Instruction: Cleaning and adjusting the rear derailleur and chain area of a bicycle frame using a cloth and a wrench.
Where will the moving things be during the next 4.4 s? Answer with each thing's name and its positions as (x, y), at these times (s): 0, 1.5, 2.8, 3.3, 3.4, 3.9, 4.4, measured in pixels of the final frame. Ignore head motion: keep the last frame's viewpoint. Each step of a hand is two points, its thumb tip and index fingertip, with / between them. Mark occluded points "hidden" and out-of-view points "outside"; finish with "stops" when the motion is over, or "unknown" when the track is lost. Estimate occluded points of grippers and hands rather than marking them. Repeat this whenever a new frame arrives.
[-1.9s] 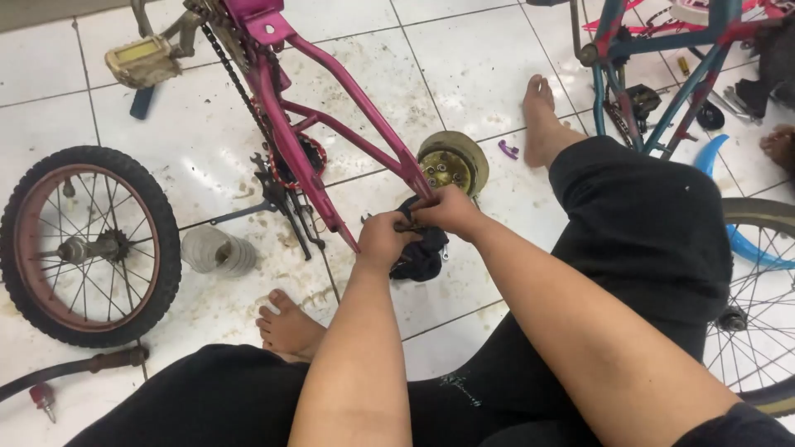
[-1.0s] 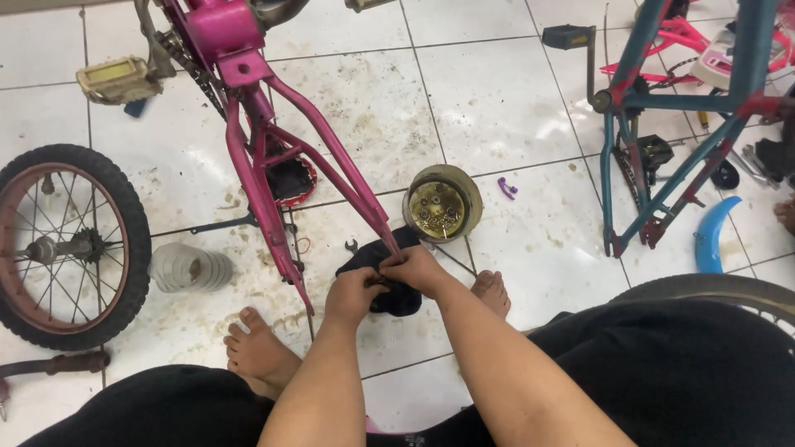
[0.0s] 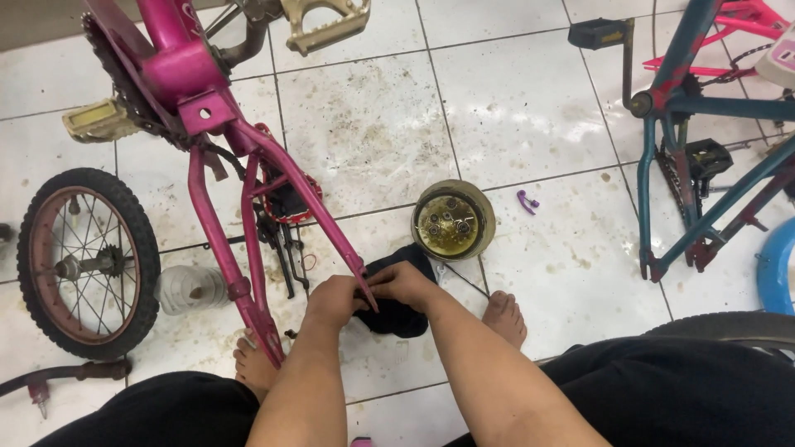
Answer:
metal brake caliper: (361, 294) (385, 290) (386, 292) (386, 286) stops
left hand: (359, 309)/(364, 298) (382, 301)/(376, 290) (382, 300)/(378, 293) (381, 297)/(378, 290) stops
right hand: (369, 293)/(367, 282) (384, 286)/(391, 279) (385, 286)/(394, 286) (388, 264)/(390, 270) (388, 275)/(390, 276) (400, 250)/(395, 278) (398, 248)/(390, 275)

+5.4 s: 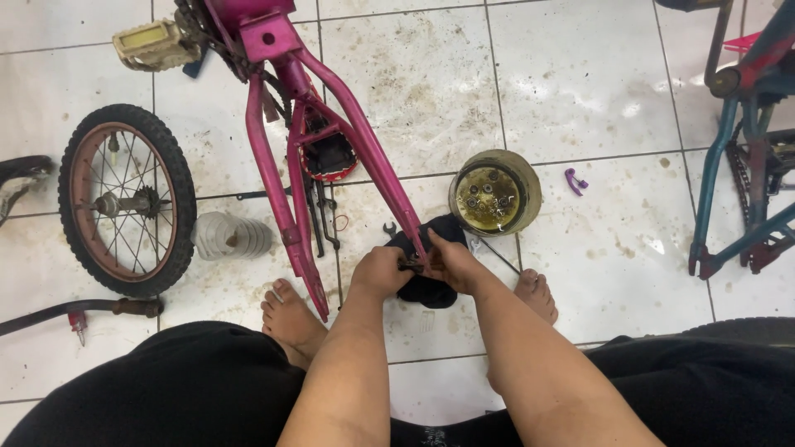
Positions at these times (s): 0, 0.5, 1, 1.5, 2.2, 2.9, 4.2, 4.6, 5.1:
metal brake caliper: (409, 263) (409, 263) (409, 264) (408, 264) (407, 267) (408, 265) (391, 286) stops
left hand: (407, 272)/(403, 264) (408, 272)/(403, 263) (407, 272)/(403, 264) (407, 272)/(403, 264) (407, 277)/(401, 271) (407, 274)/(400, 267) (401, 244)/(393, 251) (395, 245)/(395, 250) (406, 233)/(399, 240)
right hand: (428, 229)/(422, 252) (427, 227)/(418, 249) (416, 236)/(415, 254) (412, 246)/(417, 252) (403, 264)/(415, 269) (406, 259)/(414, 264) (419, 244)/(411, 241) (409, 245)/(416, 247) (415, 237)/(421, 243)

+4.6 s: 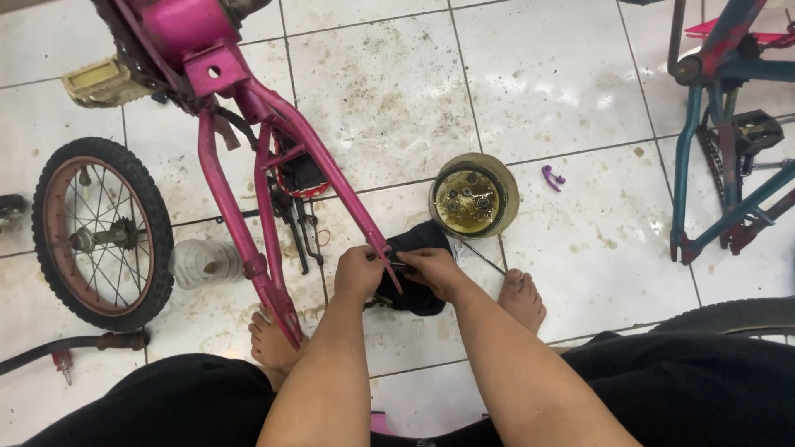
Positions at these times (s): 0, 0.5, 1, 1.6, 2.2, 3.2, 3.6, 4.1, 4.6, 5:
left hand: (382, 257)/(383, 262) (393, 244)/(387, 250) (397, 241)/(389, 251) (398, 239)/(391, 251) (397, 239)/(389, 250) (396, 240)/(386, 251) (397, 239)/(387, 247) (369, 261)/(359, 251) (280, 330)/(271, 322) (16, 353)/(22, 339)
right hand: (396, 256)/(404, 256) (401, 247)/(409, 252) (407, 246)/(409, 252) (401, 242)/(408, 255) (404, 245)/(405, 253) (401, 245)/(401, 254) (398, 243)/(403, 252) (402, 248)/(407, 254) (369, 250)/(375, 241) (314, 269)/(324, 247)

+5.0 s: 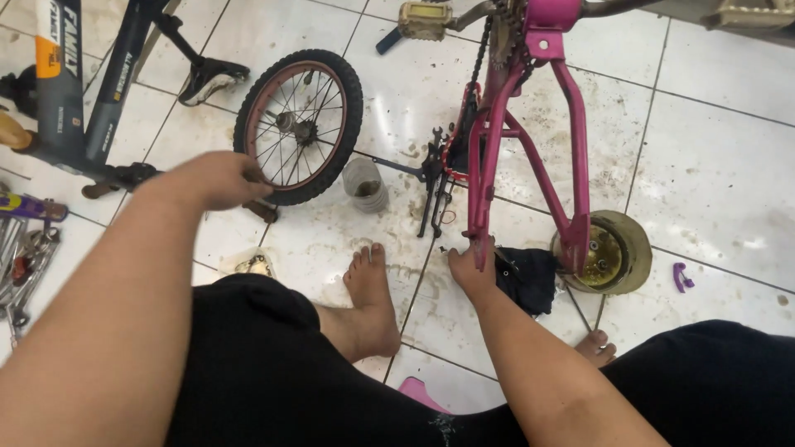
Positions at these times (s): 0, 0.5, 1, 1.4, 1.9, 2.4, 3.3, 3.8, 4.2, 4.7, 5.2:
metal brake caliper: (499, 291) (499, 291) (499, 291) (499, 291) (499, 291) (499, 291) (499, 291) (499, 291) (499, 291) (480, 268) (477, 263)
clear plastic tray of nuts and washers: (252, 264) (260, 277) (254, 275) (253, 272) (300, 235) (376, 257) (475, 217) (484, 213) stops
left hand: (261, 191)/(257, 183) (252, 269)/(248, 259) (258, 298)/(227, 311) (254, 316)/(239, 313) (265, 280)/(251, 272) (327, 279)/(320, 258) (449, 218)/(438, 206) (421, 242)/(418, 241) (387, 275)/(376, 273) (509, 263)/(495, 274) (508, 264)/(492, 263)
right hand: (454, 247)/(467, 234) (431, 244)/(437, 236) (436, 249)/(438, 243) (438, 252)/(442, 248) (450, 254)/(453, 255) (487, 258)/(488, 247) (516, 262)/(518, 265) (518, 276)/(515, 267) (524, 282)/(517, 274) (506, 278)/(509, 270) (505, 264)/(505, 263)

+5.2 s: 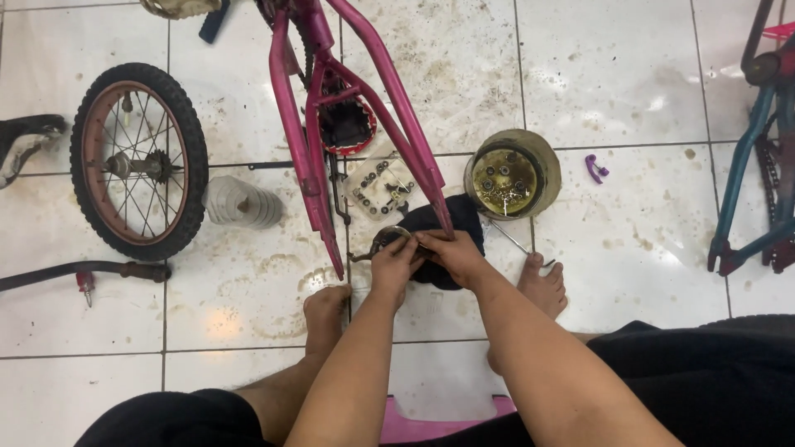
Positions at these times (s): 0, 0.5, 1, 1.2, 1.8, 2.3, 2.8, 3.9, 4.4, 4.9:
right hand: (413, 237)/(417, 233) (427, 236)/(432, 225) (434, 233)/(439, 224) (433, 240)/(444, 222) (429, 229)/(437, 223) (414, 235)/(429, 225) (419, 236)/(431, 229) (417, 230)/(431, 228) (428, 235)/(435, 232) (423, 231)/(429, 231)

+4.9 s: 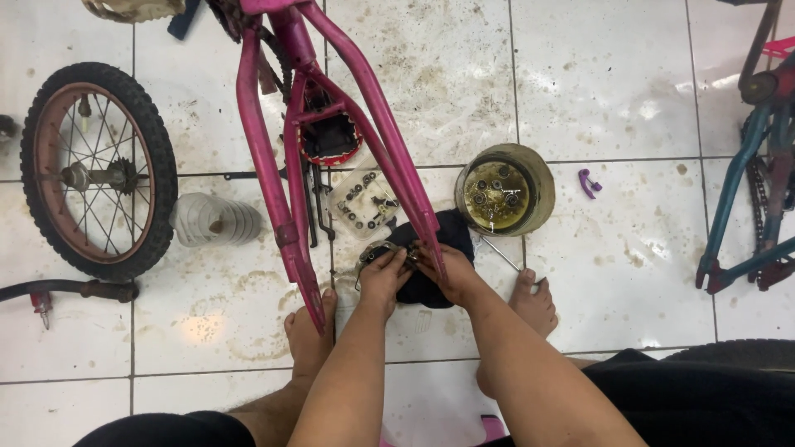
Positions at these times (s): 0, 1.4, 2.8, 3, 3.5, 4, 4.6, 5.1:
metal brake caliper: (381, 256) (366, 267) (364, 265) (363, 264) (361, 260) stops
left hand: (406, 250)/(396, 252) (392, 264)/(381, 256) (387, 259)/(377, 253) (385, 259)/(373, 254) (391, 261)/(375, 249) (390, 258)/(375, 246) (385, 253)/(369, 246) (385, 251)/(369, 245)
right hand: (418, 244)/(424, 242) (399, 259)/(394, 247) (398, 262)/(396, 253) (396, 259)/(396, 251) (395, 255)/(399, 247) (396, 237)/(399, 236) (372, 199)/(366, 195) (361, 203)/(363, 199)

